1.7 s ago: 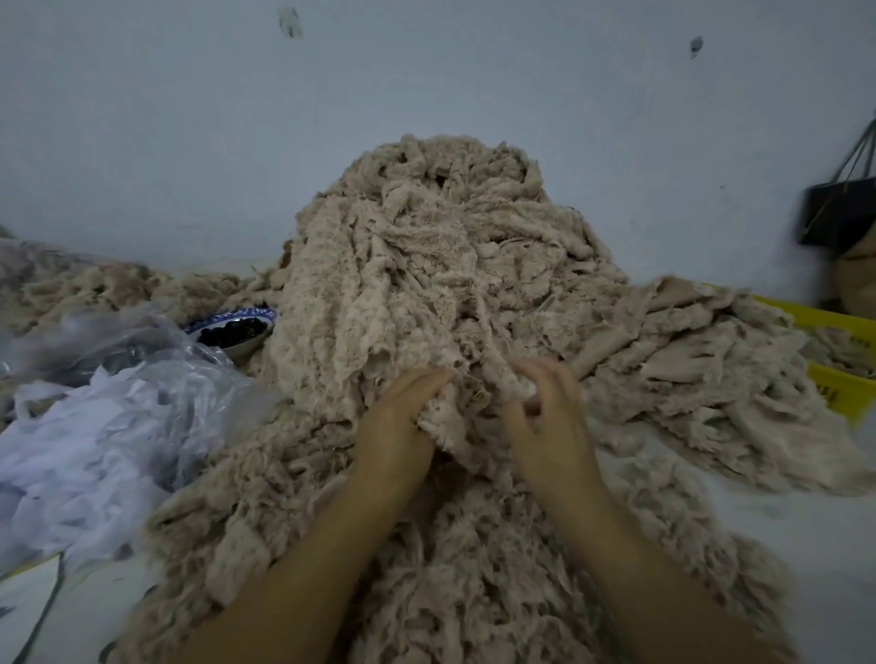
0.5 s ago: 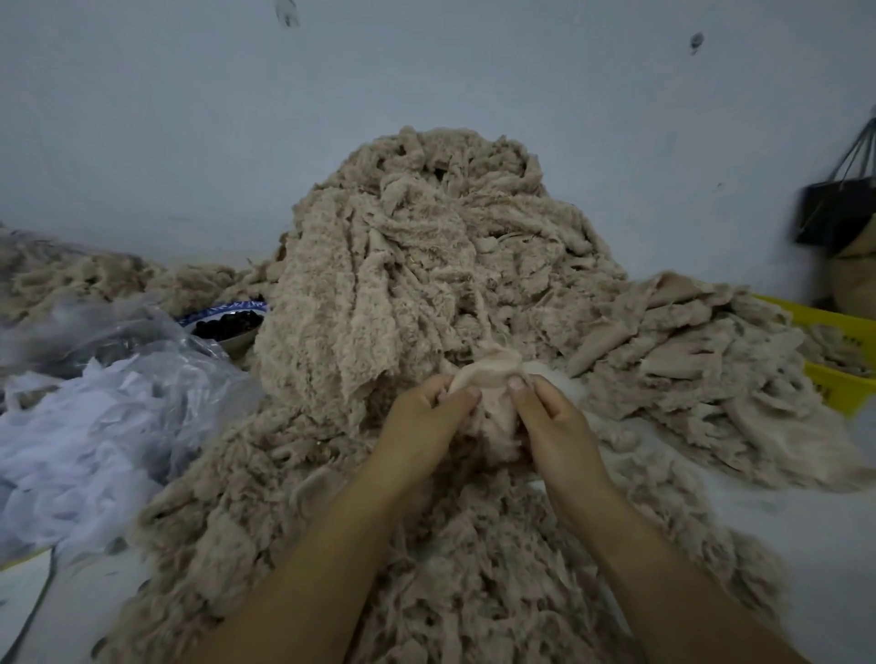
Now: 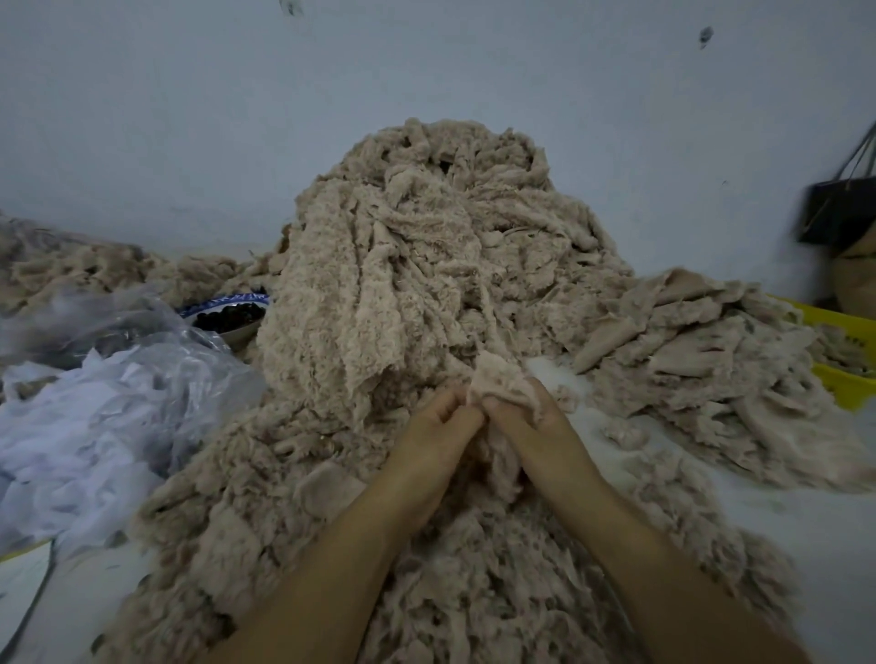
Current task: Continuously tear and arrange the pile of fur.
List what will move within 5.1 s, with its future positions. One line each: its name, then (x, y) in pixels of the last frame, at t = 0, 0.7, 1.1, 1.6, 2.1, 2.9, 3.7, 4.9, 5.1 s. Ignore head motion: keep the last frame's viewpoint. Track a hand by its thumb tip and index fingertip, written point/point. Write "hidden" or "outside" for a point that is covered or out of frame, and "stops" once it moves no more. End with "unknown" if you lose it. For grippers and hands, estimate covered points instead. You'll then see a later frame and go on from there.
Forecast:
ragged beige fur piece: (498, 404) (489, 407) (435, 409) (412, 373) (483, 414) (485, 431) (469, 410) (450, 403) (448, 407)
left hand: (485, 407)/(501, 411) (436, 384)/(459, 386) (368, 369)/(392, 358) (358, 366)/(391, 349) (492, 409)/(485, 423) (452, 373)/(451, 404) (483, 421)/(481, 422) (430, 364)/(449, 364) (429, 372)/(453, 373)
right hand: (484, 392)/(484, 373) (555, 363)/(522, 395) (610, 375)/(571, 379) (487, 430)/(500, 444) (504, 400)/(505, 401) (524, 390)/(542, 413) (544, 378)/(519, 414) (530, 384)/(527, 376) (466, 407)/(467, 371)

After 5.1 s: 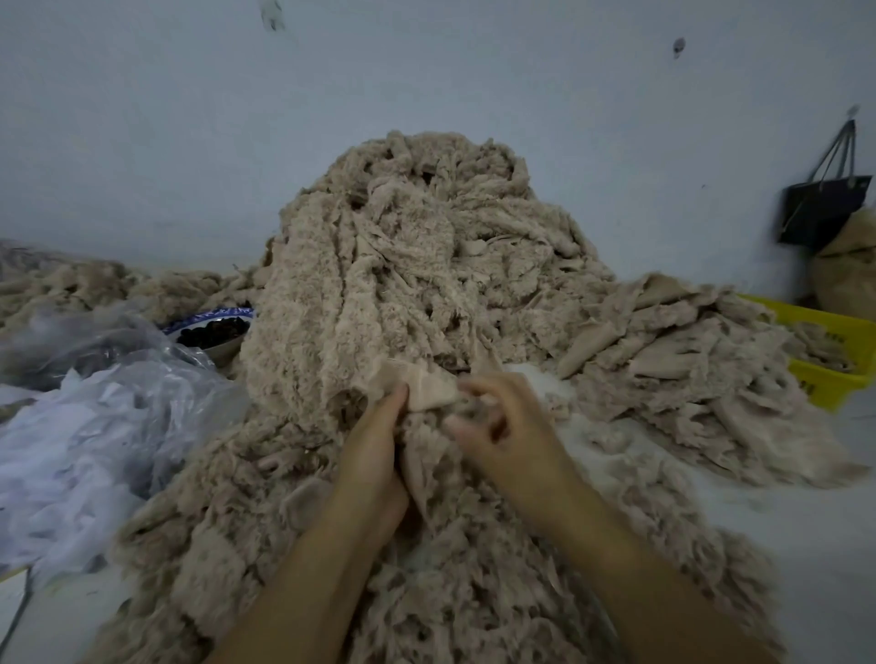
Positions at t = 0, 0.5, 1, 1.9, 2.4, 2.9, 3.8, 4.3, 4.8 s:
ragged beige fur piece: (431, 418) (485, 423) hidden hidden hidden hidden hidden hidden hidden
smooth-backed beige fur piece: hidden hidden (498, 392) (468, 502) (405, 438) (424, 439) (404, 442) (459, 436) (473, 467)
left hand: (412, 383)/(436, 383) (404, 404)/(435, 396) (497, 406)/(513, 414) (506, 462)/(502, 465) (387, 373)/(405, 354) (370, 358)/(387, 346) (386, 377)/(388, 375) (427, 389)/(446, 418) (478, 413)/(499, 434)
right hand: (447, 417)/(448, 381) (481, 414)/(462, 404) (535, 399)/(520, 391) (537, 387)/(517, 392) (479, 402)/(497, 403) (527, 407)/(517, 391) (514, 382)/(510, 413) (487, 394)/(475, 399) (484, 380)/(456, 406)

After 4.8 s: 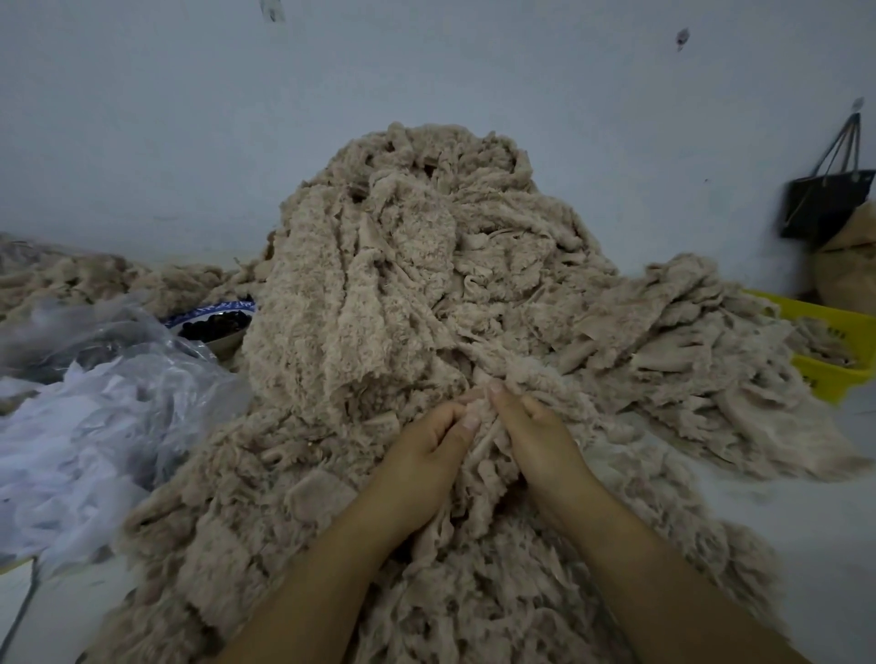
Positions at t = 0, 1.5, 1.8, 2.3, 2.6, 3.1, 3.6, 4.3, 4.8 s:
smooth-backed beige fur piece: (476, 459) (452, 419) (454, 434) (472, 465) (463, 452) (427, 444) (426, 437) (464, 437) (451, 423)
left hand: (481, 405)/(502, 426) (430, 397)/(442, 384) (436, 373)/(473, 390) (488, 412)/(504, 414) (463, 398)/(481, 412) (431, 379)/(435, 392) (387, 362)/(415, 371) (443, 387)/(468, 402) (421, 372)/(429, 380)
right hand: (487, 372)/(459, 398) (496, 374)/(479, 376) (484, 381)/(461, 387) (478, 380)/(445, 406) (540, 361)/(513, 393) (422, 426)/(434, 430) (484, 373)/(457, 394) (531, 364)/(504, 374) (441, 413)/(426, 403)

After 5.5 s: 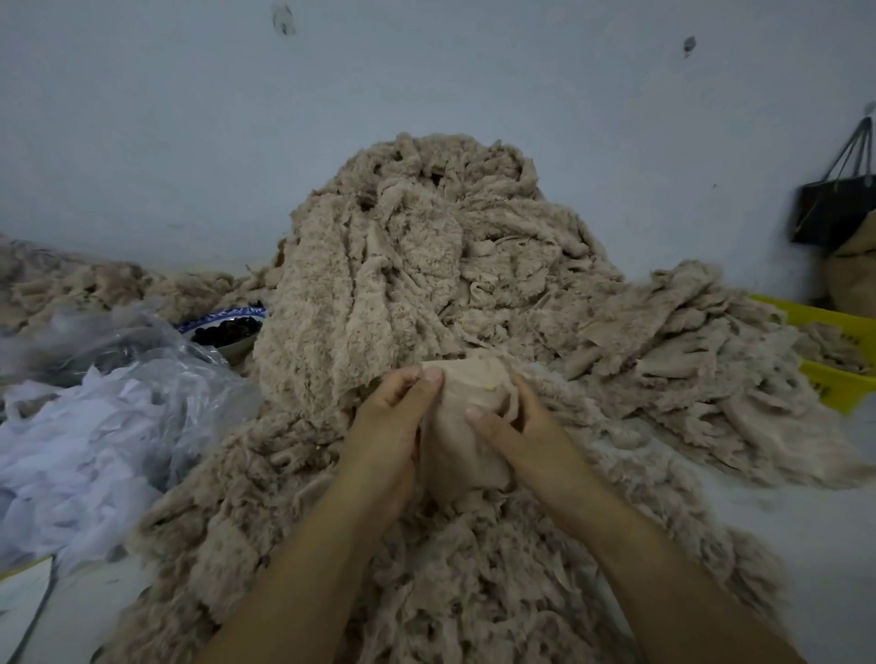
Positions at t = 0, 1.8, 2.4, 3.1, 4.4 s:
smooth-backed beige fur piece: (468, 422) (654, 299) hidden hidden hidden
heap of beige fabric offcuts: (706, 370) (776, 350) hidden hidden hidden
long beige fur strip: hidden hidden hidden (513, 421) (540, 381)
left hand: (438, 369)/(453, 379) (606, 319)/(591, 318) (600, 362)/(605, 359) (493, 357)/(513, 368) (553, 453)/(567, 445)
right hand: (467, 401)/(464, 368) (664, 332)/(643, 330) (604, 345)/(594, 355) (494, 352)/(496, 349) (594, 390)/(591, 386)

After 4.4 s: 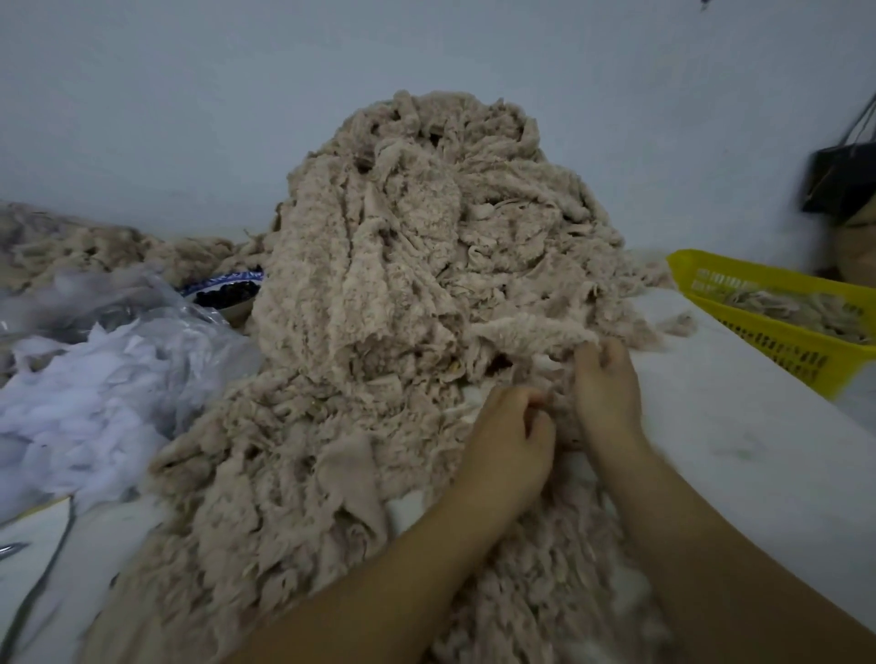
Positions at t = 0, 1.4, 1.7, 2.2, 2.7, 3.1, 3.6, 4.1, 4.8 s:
long beige fur strip: (534, 340) (441, 403) (471, 436) (446, 392) (473, 364) (527, 408) (530, 376) (560, 354) (463, 364)
left hand: (542, 404)/(557, 397) (429, 378)/(427, 397) (485, 401)/(454, 415) (428, 346)/(424, 364) (418, 354)/(408, 395) (516, 406)/(500, 419) (552, 316)/(513, 356) (472, 395)/(492, 389) (429, 355)/(431, 350)
right hand: (585, 347)/(583, 344) (533, 322)/(507, 363) (480, 380)/(472, 387) (459, 381)/(457, 375) (550, 312)/(525, 321) (538, 313)/(492, 359) (537, 349)/(534, 367) (613, 352)/(622, 344) (668, 326)/(642, 322)

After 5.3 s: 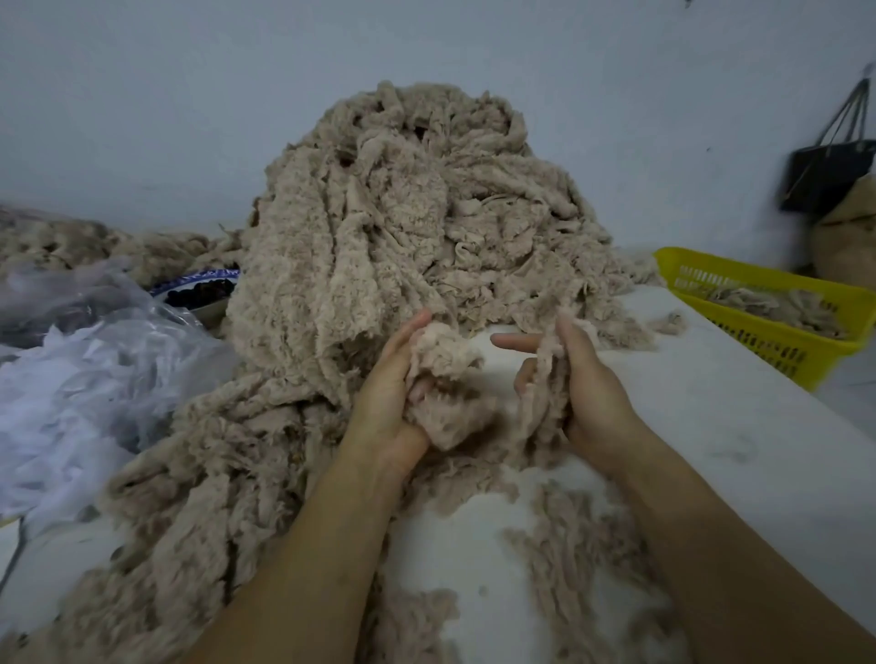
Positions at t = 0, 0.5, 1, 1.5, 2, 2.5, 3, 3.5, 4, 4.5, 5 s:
long beige fur strip: (449, 386) (498, 334) (444, 304) (424, 301) (480, 282) (558, 240) (682, 377) stops
fluffy beige fur clump: hidden hidden hidden hidden hidden hidden (385, 308) (515, 382) (470, 348) (522, 390) (412, 343)
left hand: (437, 337)/(441, 316) (476, 332)/(490, 325) (394, 274)/(411, 262) (368, 227)/(395, 224) (439, 244)/(445, 227) (539, 230)/(537, 244) (373, 289)/(341, 266) (517, 400)/(515, 387) (475, 310)/(497, 326) (525, 371)/(534, 397) (375, 295)/(406, 301)
right hand: (557, 311)/(494, 348) (464, 391)/(481, 405) (504, 332)/(500, 345) (551, 304)/(501, 349) (503, 366)/(495, 378) (566, 345)/(548, 348) (501, 376)/(487, 390) (513, 344)/(498, 350) (477, 382)/(489, 408) (542, 312)/(519, 344) (458, 373)/(453, 348)

